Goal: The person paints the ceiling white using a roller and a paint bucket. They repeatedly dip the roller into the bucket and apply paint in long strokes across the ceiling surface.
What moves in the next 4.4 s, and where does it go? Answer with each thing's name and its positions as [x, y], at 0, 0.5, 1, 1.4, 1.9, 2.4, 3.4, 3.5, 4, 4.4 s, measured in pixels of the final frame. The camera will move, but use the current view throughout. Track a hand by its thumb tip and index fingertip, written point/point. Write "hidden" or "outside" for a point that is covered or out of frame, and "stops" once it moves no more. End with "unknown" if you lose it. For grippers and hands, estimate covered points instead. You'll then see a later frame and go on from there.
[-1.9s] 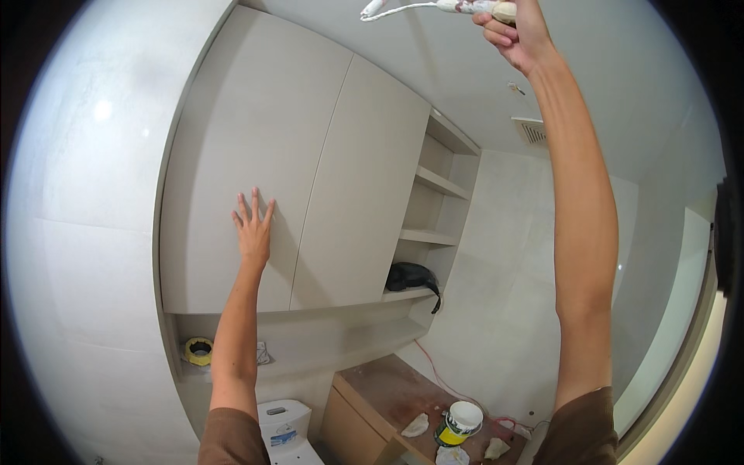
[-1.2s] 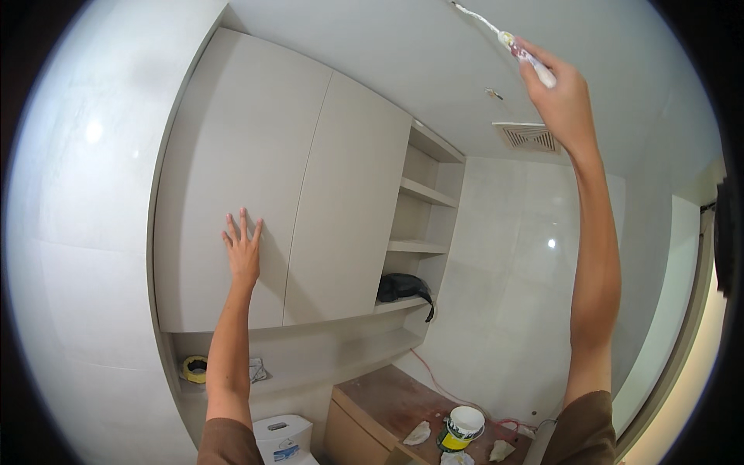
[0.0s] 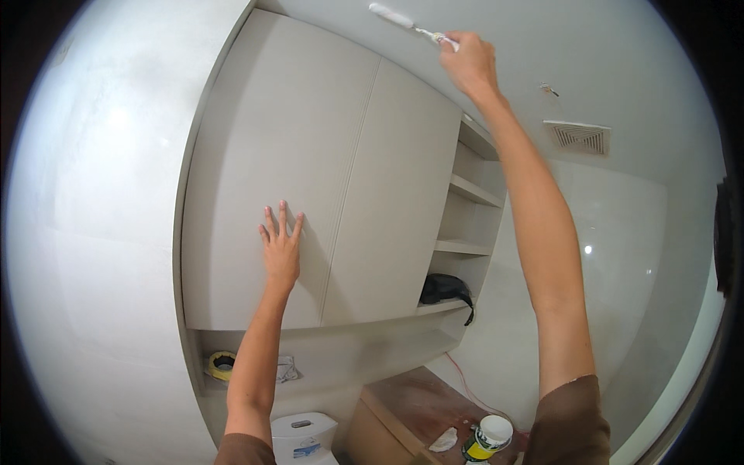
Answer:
small white paint roller: [425, 33] [410, 44] [417, 41] [536, 15] [582, 11] [576, 2] [404, 40] [403, 38] outside hidden
right hand: [443, 44]/[445, 38] [426, 56]/[426, 52] [435, 49]/[437, 45] [570, 33]/[569, 28] [618, 35]/[614, 28] [615, 26]/[610, 21] [426, 42]/[429, 39] [422, 44]/[425, 40] [618, 14]/[616, 12] unknown

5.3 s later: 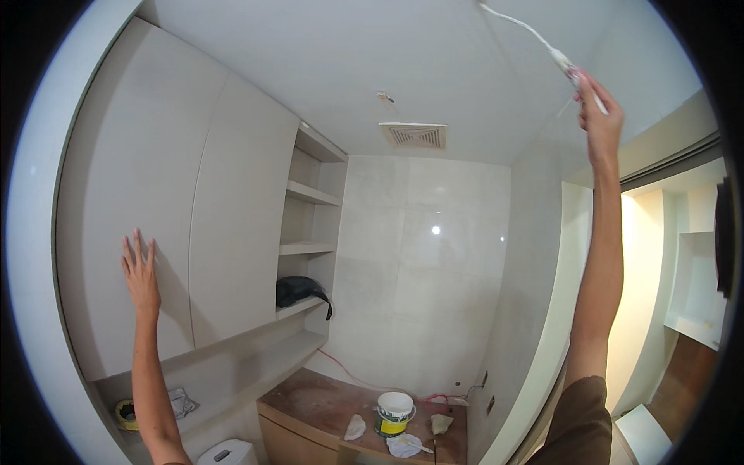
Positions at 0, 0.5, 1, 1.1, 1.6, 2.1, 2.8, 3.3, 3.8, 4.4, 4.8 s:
small white paint roller: [549, 46] [468, 39] [571, 62] [550, 53] [602, 76] [561, 61] [611, 85] [644, 102] [646, 102] [633, 99] [519, 121]
left hand: [140, 274]/[148, 236] [140, 276]/[148, 238] [140, 274]/[148, 237] [140, 275]/[148, 238] [135, 271]/[145, 235] [137, 268]/[143, 236] [554, 241]/[568, 208] [584, 242]/[606, 214] [578, 246]/[601, 221] [554, 258]/[579, 234] [460, 293]/[483, 266]
right hand: [577, 75]/[572, 68] [503, 61]/[501, 57] [598, 95]/[592, 87] [580, 85]/[575, 78] [626, 114]/[622, 108] [598, 101]/[593, 95] [637, 130]/[632, 121] [659, 144]/[653, 136] [654, 142]/[651, 135] [641, 136]/[641, 127] [516, 103]/[516, 92]

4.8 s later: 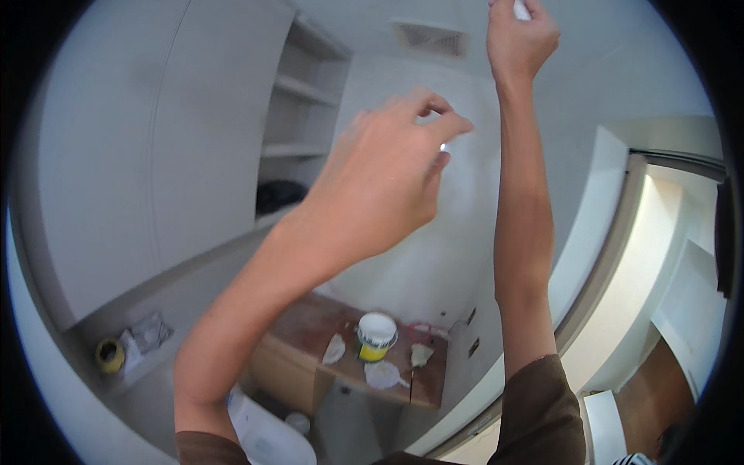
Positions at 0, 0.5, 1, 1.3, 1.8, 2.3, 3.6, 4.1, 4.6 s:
small white paint roller: [518, 8] [301, 294] [223, 439] outside [231, 462] [244, 439] [322, 382] [372, 355] [400, 337]
left hand: [427, 156]/[456, 128] [274, 386]/[273, 373] [286, 440]/[275, 434] [274, 460]/[260, 455] [277, 460]/[265, 450] [298, 447]/[290, 435] [352, 412]/[348, 403] [358, 383]/[359, 379] [364, 350]/[359, 350]
right hand: outside [358, 340]/[344, 334] [296, 439]/[282, 436] [285, 457]/[270, 454] [289, 457]/[278, 455] [311, 447]/[300, 440] [351, 417]/[352, 400] [379, 391]/[384, 382] [410, 362]/[413, 351]

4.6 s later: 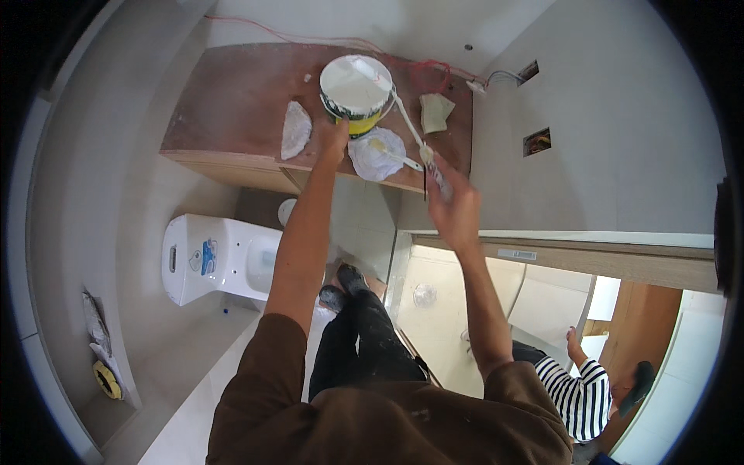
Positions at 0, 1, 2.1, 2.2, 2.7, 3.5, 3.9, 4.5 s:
small white paint roller: [409, 123] [378, 124] [381, 141] [385, 143] [390, 146] [391, 143] [400, 135] [395, 130]
yellow and green paint bucket: [356, 95] [366, 117] [367, 120] [368, 121] [373, 122] [378, 118] [382, 106] [384, 86]
left hand: [345, 118]/[337, 117] [350, 152]/[343, 141] [352, 159]/[346, 147] [352, 160]/[347, 147] [354, 161]/[348, 148] [354, 161]/[349, 149] [355, 149]/[347, 137] [354, 131]/[338, 120]
right hand: [432, 179]/[437, 155] [392, 153]/[392, 136] [400, 172]/[393, 149] [404, 171]/[396, 149] [407, 176]/[400, 155] [408, 175]/[401, 154] [422, 182]/[420, 162] [419, 173]/[422, 159]

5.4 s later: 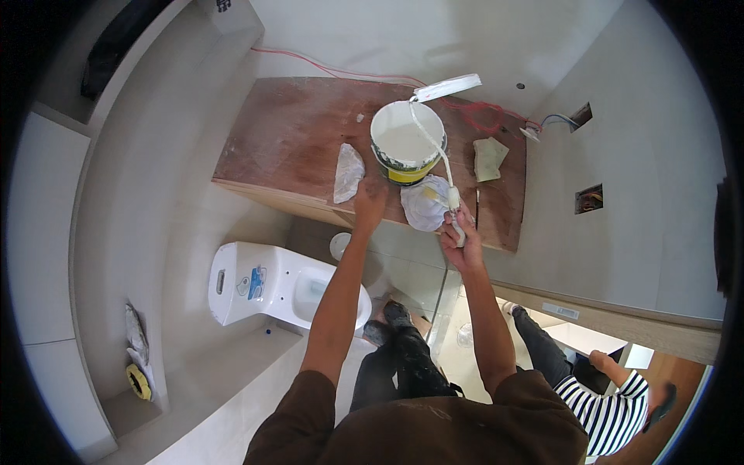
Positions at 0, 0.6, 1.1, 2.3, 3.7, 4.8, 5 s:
small white paint roller: [442, 153] [290, 116] hidden hidden hidden hidden hidden
left hand: [384, 189]/[371, 178] [278, 317]/[267, 309] [152, 381]/[137, 379] unknown
right hand: [460, 213]/[453, 196] [371, 208]/[353, 206] unknown

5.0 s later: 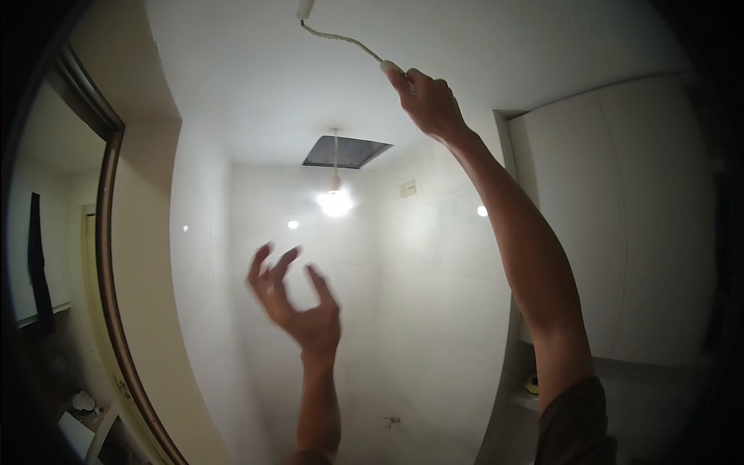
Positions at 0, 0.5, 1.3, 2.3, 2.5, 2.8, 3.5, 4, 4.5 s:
small white paint roller: [356, 43] [317, 15] [306, 11] [422, 45] [379, 26] [418, 36] [512, 96] [536, 127] [540, 123]
left hand: [306, 271]/[296, 252] [206, 282]/[192, 257] [177, 297]/[165, 259] [172, 306]/[162, 259] [172, 302]/[162, 260] [169, 296]/[159, 260] [162, 294]/[155, 259] [153, 292]/[149, 257] [149, 291]/[146, 259]
right hand: [390, 72]/[407, 97] [358, 48]/[353, 45] [331, 35]/[344, 57] [445, 74]/[449, 90] [404, 56]/[411, 74] [444, 68]/[447, 86] [523, 128]/[521, 138] [531, 140]/[525, 149] [536, 132]/[527, 141]

